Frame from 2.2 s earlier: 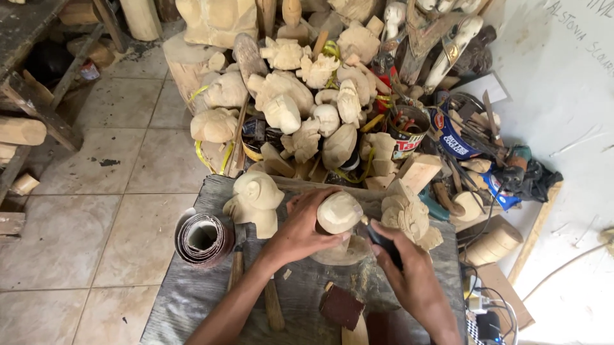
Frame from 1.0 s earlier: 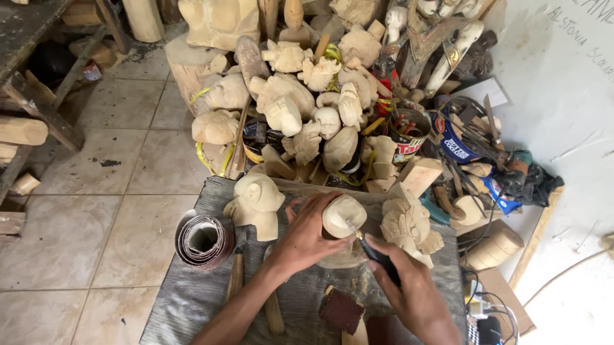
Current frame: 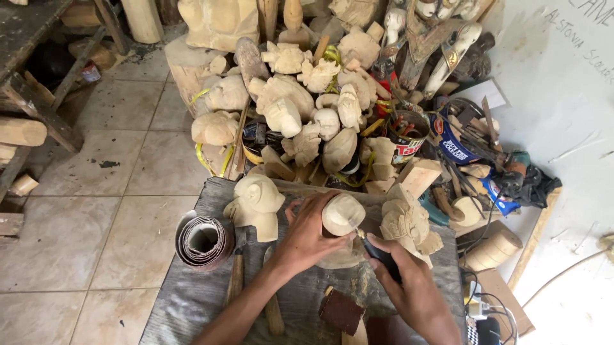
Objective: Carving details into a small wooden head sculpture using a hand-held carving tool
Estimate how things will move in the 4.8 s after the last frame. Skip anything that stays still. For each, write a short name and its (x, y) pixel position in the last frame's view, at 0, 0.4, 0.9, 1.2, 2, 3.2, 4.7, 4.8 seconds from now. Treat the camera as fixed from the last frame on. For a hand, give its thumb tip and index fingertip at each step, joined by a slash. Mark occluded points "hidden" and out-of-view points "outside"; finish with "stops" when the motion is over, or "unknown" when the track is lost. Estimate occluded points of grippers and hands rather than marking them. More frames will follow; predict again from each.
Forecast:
right hand: (371, 266)/(368, 241) (377, 261)/(374, 233) (376, 259)/(375, 232) (368, 268)/(366, 239) (365, 267)/(359, 241) (375, 255)/(373, 227) stops

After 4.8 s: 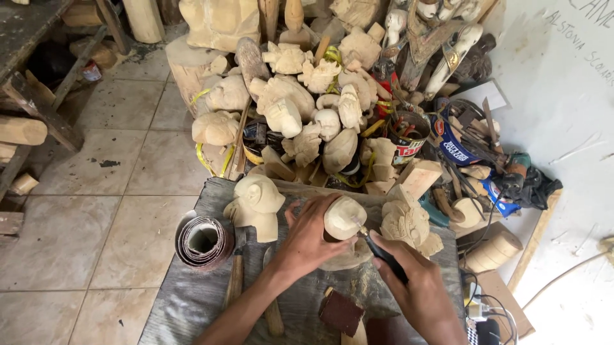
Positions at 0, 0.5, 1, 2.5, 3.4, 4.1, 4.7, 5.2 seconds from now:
black-handled carving knife: (381, 252) (380, 247) (387, 228) (383, 232) (383, 236) stops
right hand: (374, 265)/(372, 232) (375, 260)/(372, 229) (390, 242)/(379, 216) (382, 244)/(372, 219) (381, 249)/(370, 222) (378, 249)/(368, 223) (379, 249)/(370, 221) (377, 250)/(367, 225)

